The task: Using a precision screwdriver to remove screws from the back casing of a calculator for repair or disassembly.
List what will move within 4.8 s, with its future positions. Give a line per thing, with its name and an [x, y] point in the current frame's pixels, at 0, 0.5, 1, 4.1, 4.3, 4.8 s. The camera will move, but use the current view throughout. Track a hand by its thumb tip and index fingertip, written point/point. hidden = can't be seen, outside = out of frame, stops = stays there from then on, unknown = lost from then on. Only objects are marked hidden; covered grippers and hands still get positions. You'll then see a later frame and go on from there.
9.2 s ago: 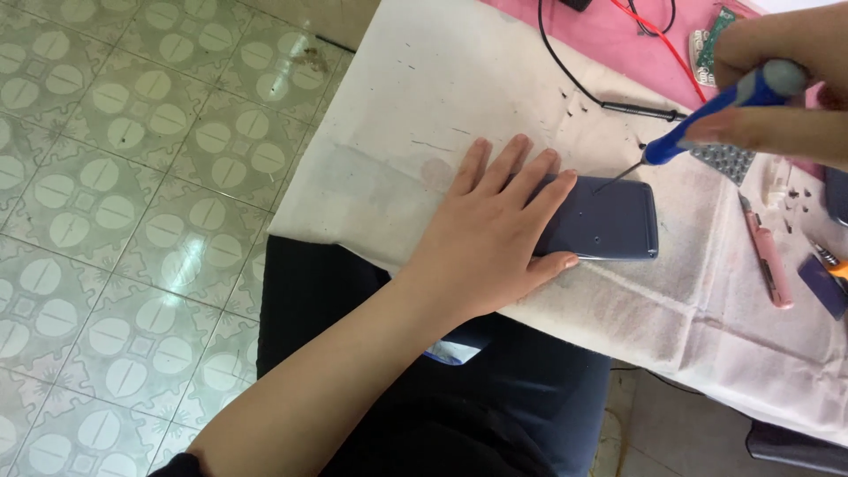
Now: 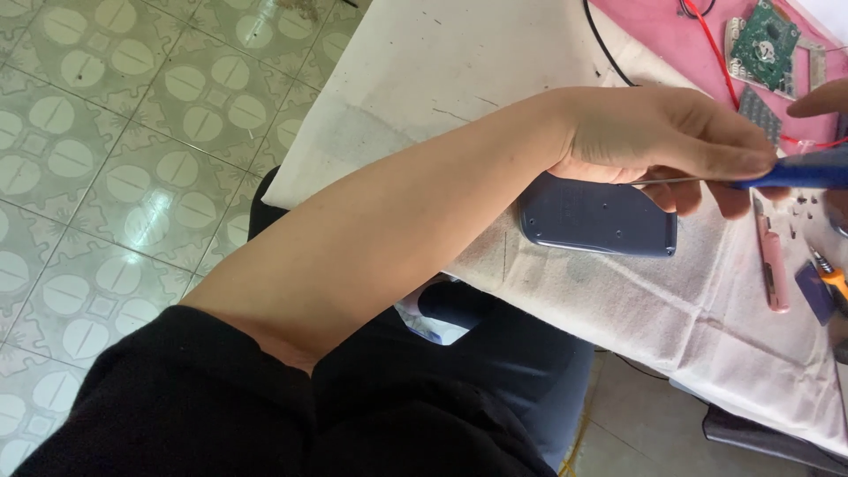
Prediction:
blue and grey precision screwdriver: [788, 172] [789, 175] [824, 169] [802, 147] [802, 157] [814, 150]
left hand: [762, 172]/[778, 203] [760, 185]/[748, 192] [774, 186]/[773, 193] [767, 193]/[800, 156] [804, 187]/[831, 167] [790, 180]/[841, 148]

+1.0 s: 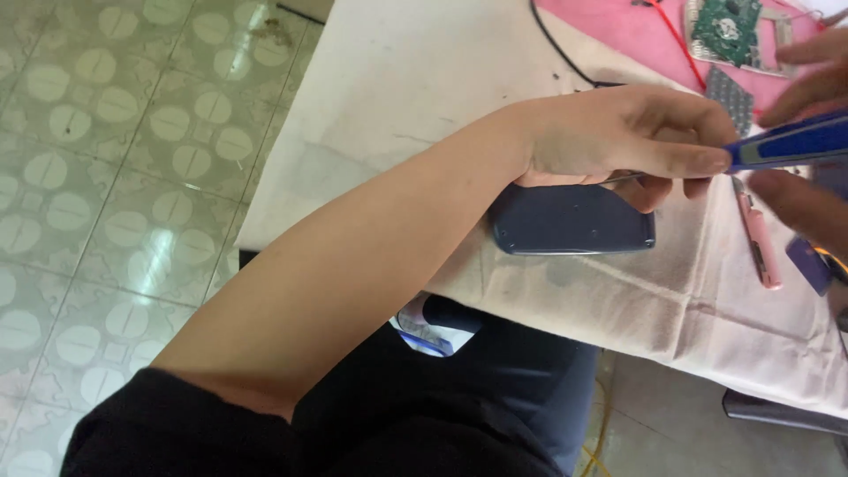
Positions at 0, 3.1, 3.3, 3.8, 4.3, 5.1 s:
blue and grey precision screwdriver: [766, 150] [752, 124] [753, 134] [762, 128] [757, 121] [750, 132]
left hand: [719, 171]/[723, 176] [723, 175]/[748, 135] [752, 168]/[781, 143] [740, 161]/[788, 123] [743, 150]/[779, 141] [739, 179]/[726, 143]
right hand: [767, 175]/[784, 65] outside/[847, 85] outside/[784, 114] outside/[803, 62] outside/[801, 78] [843, 92]/[754, 84]

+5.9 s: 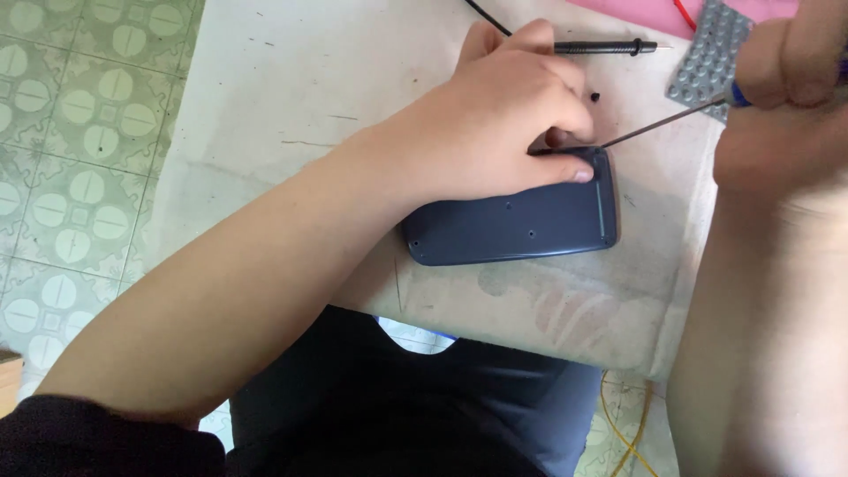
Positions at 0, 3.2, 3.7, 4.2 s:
blue and grey precision screwdriver: [739, 93] [703, 33] outside [741, 44]
left hand: [590, 178]/[544, 159] outside/[767, 97] [728, 3]/[710, 36] outside/[814, 55]

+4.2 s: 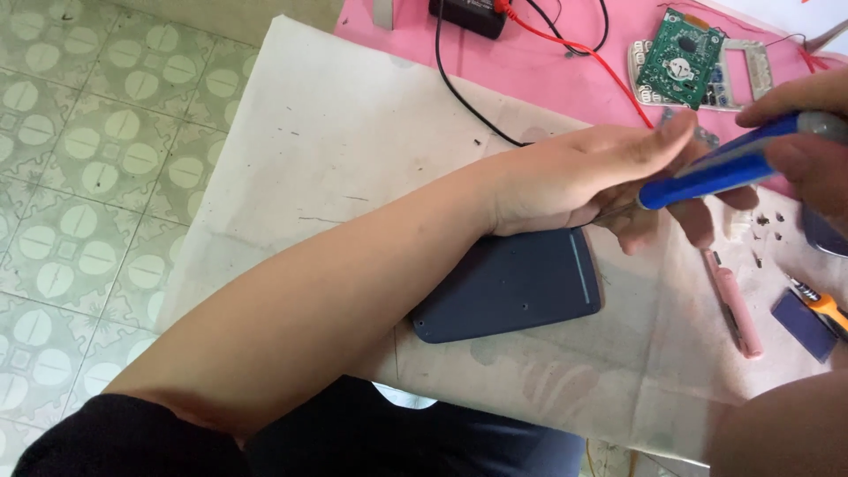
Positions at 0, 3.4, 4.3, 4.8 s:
blue and grey precision screwdriver: [696, 178] [744, 176] [742, 165] [733, 170]
left hand: [683, 107]/[750, 211] [716, 184]/[723, 198] [709, 214]/[723, 177] [707, 196]/[747, 174]
right hand: [772, 140]/[750, 114] [715, 207]/[779, 95] [727, 152]/[783, 134] [744, 138]/[749, 142]

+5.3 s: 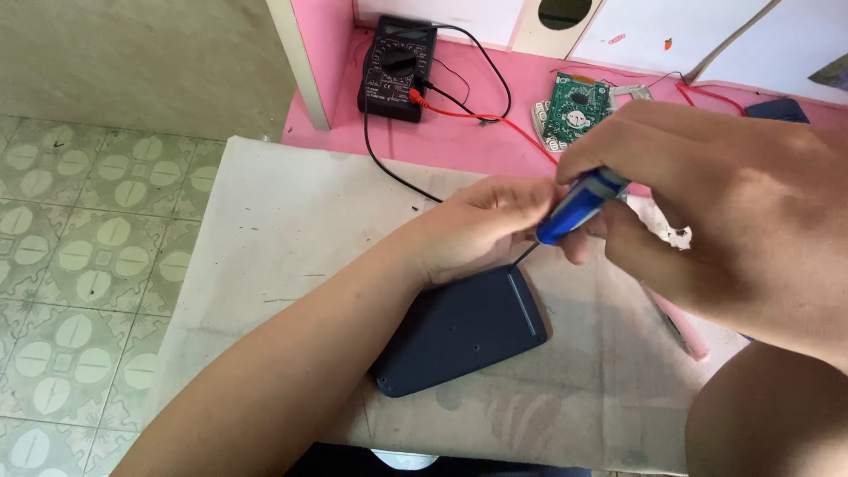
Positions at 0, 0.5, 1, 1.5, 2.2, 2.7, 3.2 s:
blue and grey precision screwdriver: [567, 216] [587, 212] [594, 214] [593, 213] [581, 212] [585, 203] [576, 216]
left hand: [552, 195]/[585, 234] [570, 219]/[586, 231] [569, 231]/[591, 219] [573, 244]/[583, 227] [567, 221]/[588, 231] [566, 239]/[581, 217] [554, 201]/[596, 203]
right hand: [612, 194]/[563, 204] [610, 200]/[586, 186] [574, 228]/[598, 160] [584, 227]/[588, 202] [588, 229]/[581, 173] [578, 212]/[598, 174] [574, 210]/[595, 179]

